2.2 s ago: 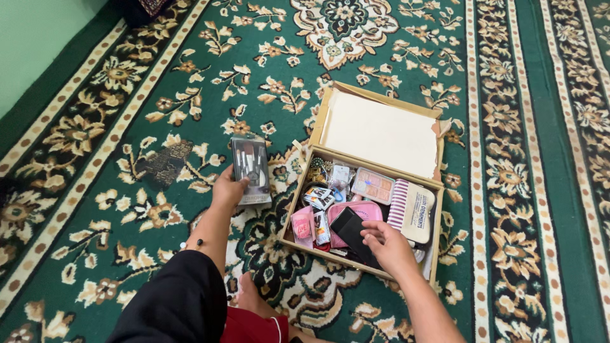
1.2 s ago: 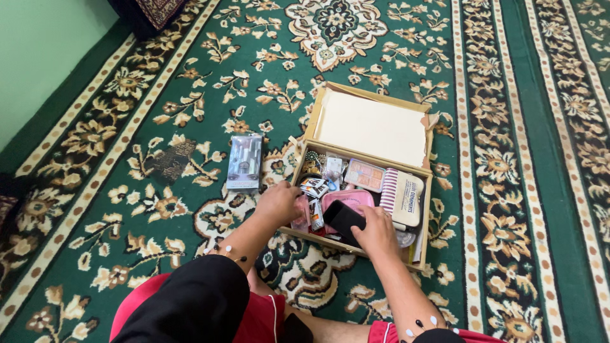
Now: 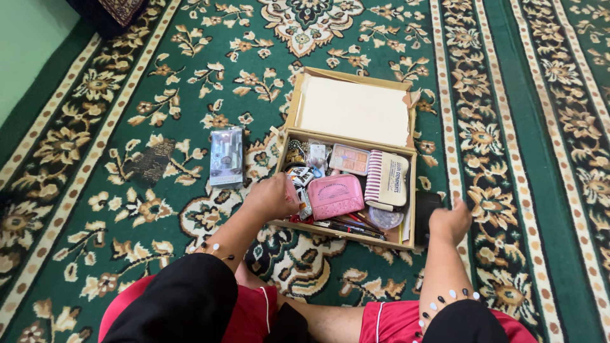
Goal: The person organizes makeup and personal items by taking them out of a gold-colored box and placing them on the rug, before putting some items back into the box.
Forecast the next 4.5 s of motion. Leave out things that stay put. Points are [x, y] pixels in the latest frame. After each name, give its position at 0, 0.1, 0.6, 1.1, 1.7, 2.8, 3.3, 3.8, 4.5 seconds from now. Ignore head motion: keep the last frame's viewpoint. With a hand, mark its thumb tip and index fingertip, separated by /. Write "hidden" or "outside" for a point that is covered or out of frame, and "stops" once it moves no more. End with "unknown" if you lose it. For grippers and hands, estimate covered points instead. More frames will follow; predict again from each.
small pink plastic packet: [291, 193] [290, 191] [336, 199] [451, 217] [450, 225] stops
cream striped pouch: [387, 180] [387, 180] [387, 180] [387, 180] [387, 180] [439, 154] [425, 193] stops
pink zip pouch: [335, 195] [335, 195] [335, 195] [335, 195] [335, 195] [335, 195] [330, 192] [352, 179] [441, 177]
left hand: [297, 209]/[281, 184] [294, 205]/[284, 171] [339, 222]/[334, 182] [324, 253]/[326, 249] [330, 255]/[333, 242] [322, 258]/[335, 243] [321, 258]/[331, 250] [320, 255]/[330, 250] [323, 257]/[334, 248]
right hand: [447, 210]/[458, 200] [431, 194]/[433, 182] [348, 196]/[339, 194] [454, 217]/[454, 215] [462, 202]/[468, 198] [445, 176]/[453, 160] [347, 216]/[332, 192] [373, 185]/[365, 181] [385, 187]/[380, 175]

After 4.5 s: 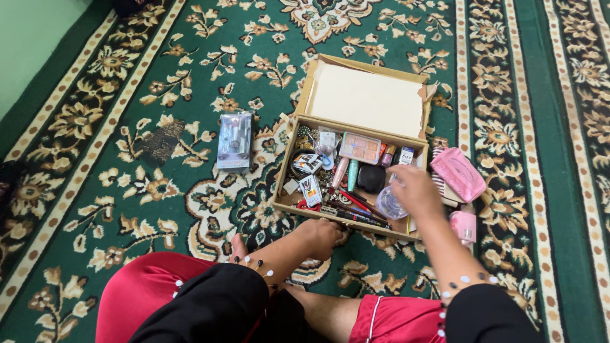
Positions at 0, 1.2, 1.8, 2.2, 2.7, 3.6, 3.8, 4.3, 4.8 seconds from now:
white printed sachet: [311, 191] [380, 228] [356, 198] [392, 233] [392, 241] [384, 245] stops
red hair tie: [303, 204] [391, 250] [344, 272] [344, 272] [344, 280] [296, 185] [296, 184] [290, 186] [290, 186]
dark bangle: [304, 165] [304, 165] [304, 165] [304, 165] [304, 165] [304, 165] [304, 165] [304, 165] [299, 152]
left hand: [326, 248]/[338, 240] [325, 235]/[349, 216] [356, 224]/[356, 223] [340, 252]/[354, 234] [346, 269]/[350, 264] [291, 181]/[287, 179] [286, 179]/[289, 174] [304, 166]/[298, 136] [297, 171]/[297, 144]
right hand: [394, 182]/[390, 169] [390, 233]/[391, 226] [362, 205]/[358, 204] [402, 240]/[402, 235] [389, 227]/[388, 225] [355, 222]/[358, 222] [356, 220]/[359, 221] [353, 217]/[357, 218] [351, 213]/[356, 218]

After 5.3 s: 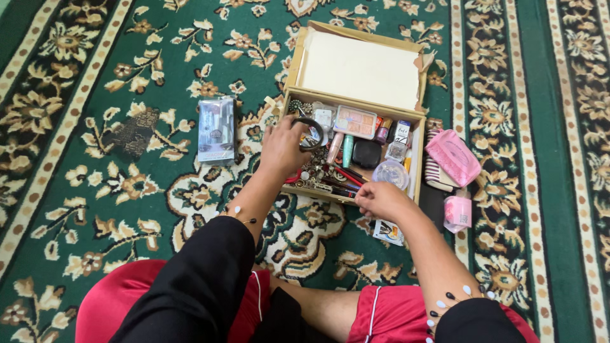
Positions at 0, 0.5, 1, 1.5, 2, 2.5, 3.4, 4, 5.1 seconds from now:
white printed sachet: [306, 140] [306, 140] [302, 141] [322, 159] [341, 176] [400, 229] hidden hidden [411, 227]
dark bangle: [307, 134] [352, 172] [312, 204] [283, 191] [255, 178] stops
eyeshadow palette: [356, 122] [356, 122] [356, 122] [356, 122] [356, 122] [356, 122] [351, 120] [341, 149] [230, 198]
left hand: [307, 157]/[304, 133] [342, 197]/[353, 152] [297, 149]/[276, 103] [296, 143]/[302, 139] [337, 171]/[331, 164] [357, 239]/[353, 221] [307, 235]/[313, 220] [297, 214]/[298, 209] [215, 177]/[210, 183]
right hand: [358, 199]/[358, 203] [367, 171]/[364, 166] [329, 202]/[327, 194] [264, 218]/[261, 209] [331, 207]/[328, 200] [406, 237]/[405, 224] [359, 129]/[380, 112] [365, 153]/[363, 150] [388, 169]/[381, 164]

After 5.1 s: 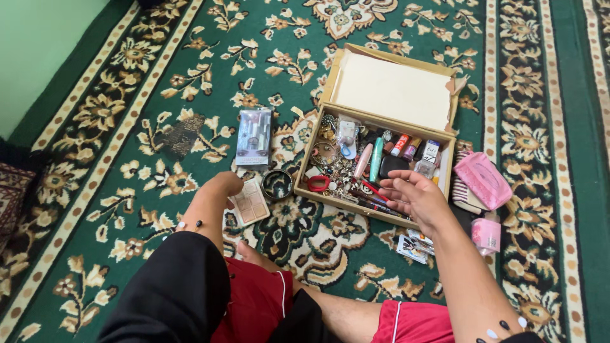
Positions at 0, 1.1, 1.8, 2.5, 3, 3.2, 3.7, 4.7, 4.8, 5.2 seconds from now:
teal mascara tube: [376, 159] [376, 159] [364, 157] [357, 151] [328, 173] [300, 211] [288, 207] [291, 211] stops
pale pink mascara tube: [363, 161] [363, 161] [357, 159] [353, 163] [351, 179] [305, 211] [301, 224] stops
left hand: [237, 182]/[232, 188] [282, 198]/[292, 190] [285, 196]/[288, 196] [286, 195]/[287, 196] [280, 188]/[283, 190] [274, 190]/[273, 193] [274, 186]/[272, 187] [279, 214]/[279, 210] [279, 213]/[278, 210] [279, 207]/[276, 209]
right hand: [397, 180]/[391, 176] [379, 192]/[374, 182] [350, 174]/[372, 157] [349, 178]/[362, 168] [347, 192]/[351, 181] [315, 227]/[318, 211] [312, 234]/[310, 218] stops

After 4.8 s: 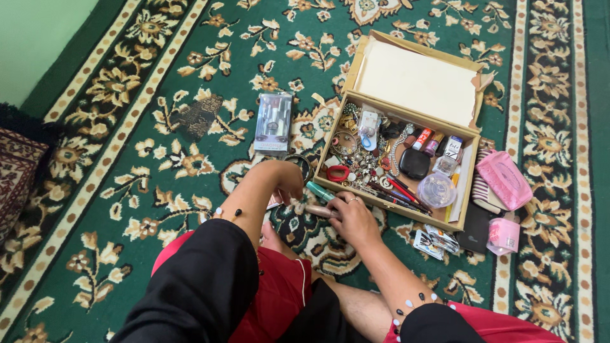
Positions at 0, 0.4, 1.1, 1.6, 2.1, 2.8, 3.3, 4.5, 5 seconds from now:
dark brown makeup pencil: hidden hidden [400, 192] [400, 192] [396, 190] [387, 192] [359, 231] hidden [368, 231]
maroon makeup pencil: hidden hidden hidden hidden hidden hidden [403, 193] [392, 182] [356, 221]
left hand: [298, 200]/[297, 197] [299, 194]/[295, 196] [293, 180]/[306, 180] [296, 180]/[306, 179] [297, 180]/[308, 177] [295, 178]/[306, 174] [296, 174]/[309, 167] [293, 181]/[301, 177] [293, 178]/[304, 171]
right hand: [331, 222]/[331, 206] [329, 224]/[328, 208] [361, 203]/[364, 201] [404, 197]/[405, 187] [400, 197]/[406, 191] [392, 198]/[395, 192] [370, 236]/[373, 225] [403, 194]/[405, 187] [366, 238]/[371, 227]

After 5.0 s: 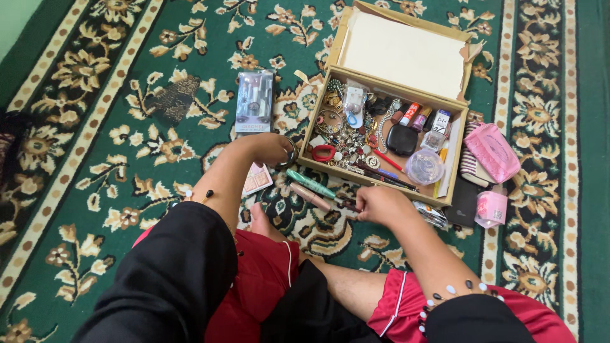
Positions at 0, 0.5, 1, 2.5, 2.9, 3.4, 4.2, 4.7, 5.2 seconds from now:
black makeup pencil: [389, 181] [384, 177] [380, 173] [349, 193] [356, 194] stops
red makeup pencil: [387, 160] [387, 160] [387, 160] [387, 160] [384, 158] [385, 159] [351, 207] stops
right hand: [358, 218]/[362, 207] [368, 187]/[373, 180] [399, 180]/[396, 170] [375, 198]/[372, 195] [396, 166]/[398, 161] [396, 170]/[398, 167] [362, 206]/[365, 201] [472, 159]/[486, 153] [493, 167]/[518, 172]

